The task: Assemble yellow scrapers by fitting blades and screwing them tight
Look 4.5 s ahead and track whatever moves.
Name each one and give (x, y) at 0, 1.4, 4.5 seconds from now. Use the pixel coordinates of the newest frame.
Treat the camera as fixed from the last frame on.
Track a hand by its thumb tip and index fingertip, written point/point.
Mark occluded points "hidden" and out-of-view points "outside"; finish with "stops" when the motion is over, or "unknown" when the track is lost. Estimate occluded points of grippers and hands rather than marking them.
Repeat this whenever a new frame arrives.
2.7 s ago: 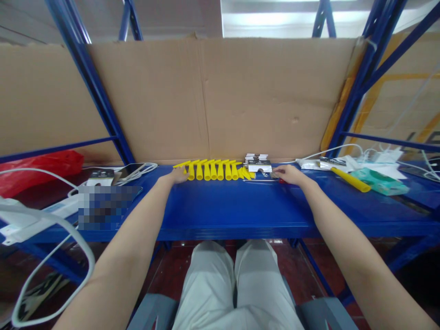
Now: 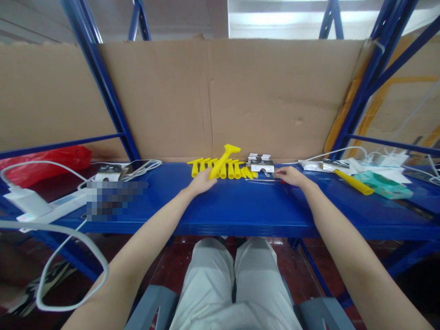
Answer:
yellow scraper handle: (223, 160) (240, 180) (257, 174)
left hand: (215, 179)/(215, 176) (193, 174)/(196, 167) (261, 174)/(262, 176)
right hand: (276, 174)/(272, 175) (254, 170)/(260, 176) (272, 157)/(277, 164)

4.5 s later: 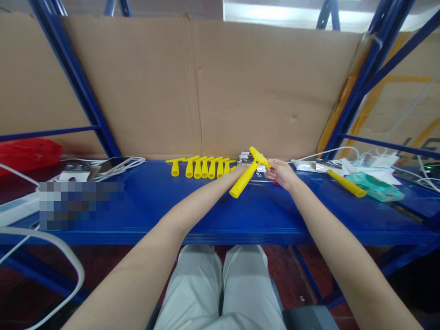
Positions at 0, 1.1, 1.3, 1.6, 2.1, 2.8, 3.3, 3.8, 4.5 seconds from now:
yellow scraper handle: (247, 174) (219, 188) (218, 186) (217, 186) (226, 175) (225, 183) stops
metal scraper blade: hidden hidden hidden hidden hidden (271, 173) (271, 172) (264, 169) (253, 165)
left hand: (252, 174)/(253, 176) (230, 188)/(236, 176) (227, 186)/(234, 174) (227, 185)/(233, 173) (226, 180)/(229, 170) (227, 187)/(235, 175) stops
right hand: (263, 157)/(269, 164) (252, 169)/(249, 169) (262, 170)/(259, 171) (272, 173)/(269, 175) (276, 178)/(272, 181) (272, 172)/(278, 173) (272, 173)/(278, 173) unknown

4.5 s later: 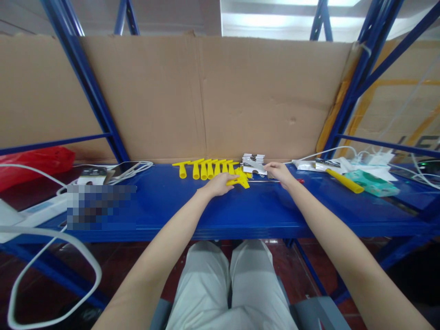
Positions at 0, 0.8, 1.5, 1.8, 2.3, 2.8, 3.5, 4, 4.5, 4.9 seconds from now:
yellow scraper handle: (231, 182) (232, 182) (231, 182) (231, 182) (231, 182) (231, 184) (231, 184) (230, 185) (229, 181) (219, 178)
metal scraper blade: (256, 166) (245, 174) (246, 175) (247, 177) (250, 177) (250, 180) (253, 182) (253, 182) (247, 176) (231, 172)
left hand: (233, 187)/(240, 176) (234, 183)/(241, 173) (234, 182)/(244, 174) (234, 183)/(246, 176) (233, 183)/(248, 177) (233, 185)/(249, 179) (237, 185)/(251, 179) (240, 185)/(252, 180) (235, 182)/(244, 175) (220, 179)/(227, 170)
right hand: (264, 167)/(262, 169) (251, 180)/(252, 183) (250, 182)/(253, 186) (249, 183)/(253, 187) (245, 181)/(252, 184) (246, 187)/(252, 187) (247, 170)/(254, 178) (246, 171)/(254, 177) (254, 170)/(254, 174) (256, 173)/(254, 175)

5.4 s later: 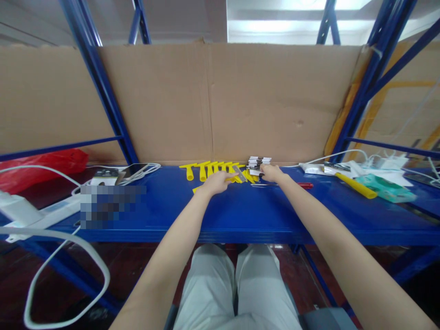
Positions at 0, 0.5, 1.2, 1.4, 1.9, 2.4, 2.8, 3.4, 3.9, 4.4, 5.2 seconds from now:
metal scraper blade: (239, 172) (240, 173) (241, 173) (241, 174) (242, 177) (245, 179) stops
black and white blade packet: (256, 171) (258, 170) (280, 168) (287, 168) (297, 176) stops
yellow blade clamp plate: hidden hidden hidden hidden hidden (254, 175) (254, 175) (255, 175) (260, 169) (274, 172) (263, 176)
left hand: (229, 181)/(236, 173) (230, 181)/(237, 172) (231, 180)/(238, 172) (232, 181)/(239, 174) (232, 184)/(240, 176) (235, 186)/(242, 179) (235, 186)/(242, 178) (236, 186)/(243, 178) (236, 186)/(243, 178) (236, 186)/(244, 177) (235, 187)/(243, 173)
right hand: (264, 175)/(260, 171) (264, 174)/(261, 172) (295, 166)/(294, 167) (295, 169)/(293, 170) (264, 172)/(265, 175) (253, 177)/(257, 179) (256, 178)/(258, 179) (259, 178)/(260, 178) (267, 168)/(265, 169) (271, 163)/(271, 163) (261, 174)/(258, 169)

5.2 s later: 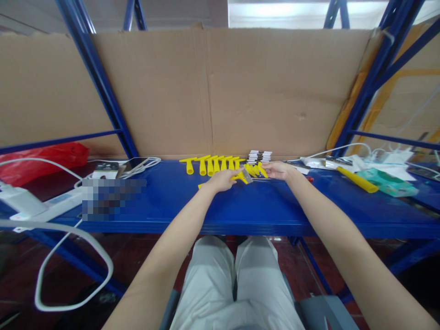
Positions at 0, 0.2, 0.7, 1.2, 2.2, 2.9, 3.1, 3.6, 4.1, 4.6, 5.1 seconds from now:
yellow blade clamp plate: (263, 171) (264, 170) (259, 165) (248, 169) (244, 173) (242, 172) (243, 172) (247, 172) (243, 167) (246, 175) (246, 177)
right hand: (261, 168)/(258, 163) (261, 168)/(260, 165) (261, 166)/(258, 164) (247, 166)/(255, 166) (245, 170)/(251, 170) (245, 171)/(248, 172) (247, 171)/(249, 169) (246, 166)/(251, 165) (243, 172)/(244, 174) (254, 171)/(255, 173) (262, 174)/(260, 175)

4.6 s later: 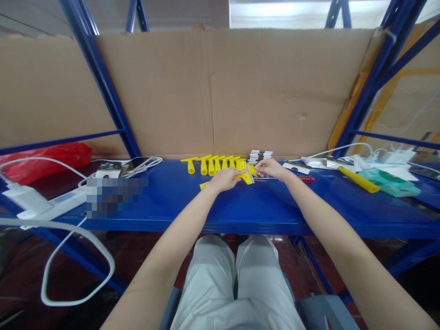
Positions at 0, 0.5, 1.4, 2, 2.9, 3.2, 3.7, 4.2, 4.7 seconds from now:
metal scraper blade: (250, 173) (250, 176) (251, 178) (253, 180) (255, 184) (255, 183) (255, 183) (253, 179) (248, 175)
yellow blade clamp plate: (247, 174) (247, 176) (248, 178) (249, 180) (251, 183) (251, 182) (251, 182) (249, 178) (246, 176)
left hand: (240, 178)/(245, 170) (240, 180)/(245, 172) (242, 182)/(248, 175) (243, 184)/(249, 177) (245, 185)/(250, 180) (244, 184)/(250, 179) (244, 183)/(249, 178) (242, 180)/(247, 175) (240, 179)/(244, 172)
right hand: (255, 171)/(255, 173) (263, 174)/(261, 175) (262, 177)/(261, 178) (263, 174)/(262, 175) (250, 174)/(248, 176) (251, 174)/(247, 176) (249, 172)/(246, 174) (250, 167)/(251, 164) (246, 178)/(244, 175)

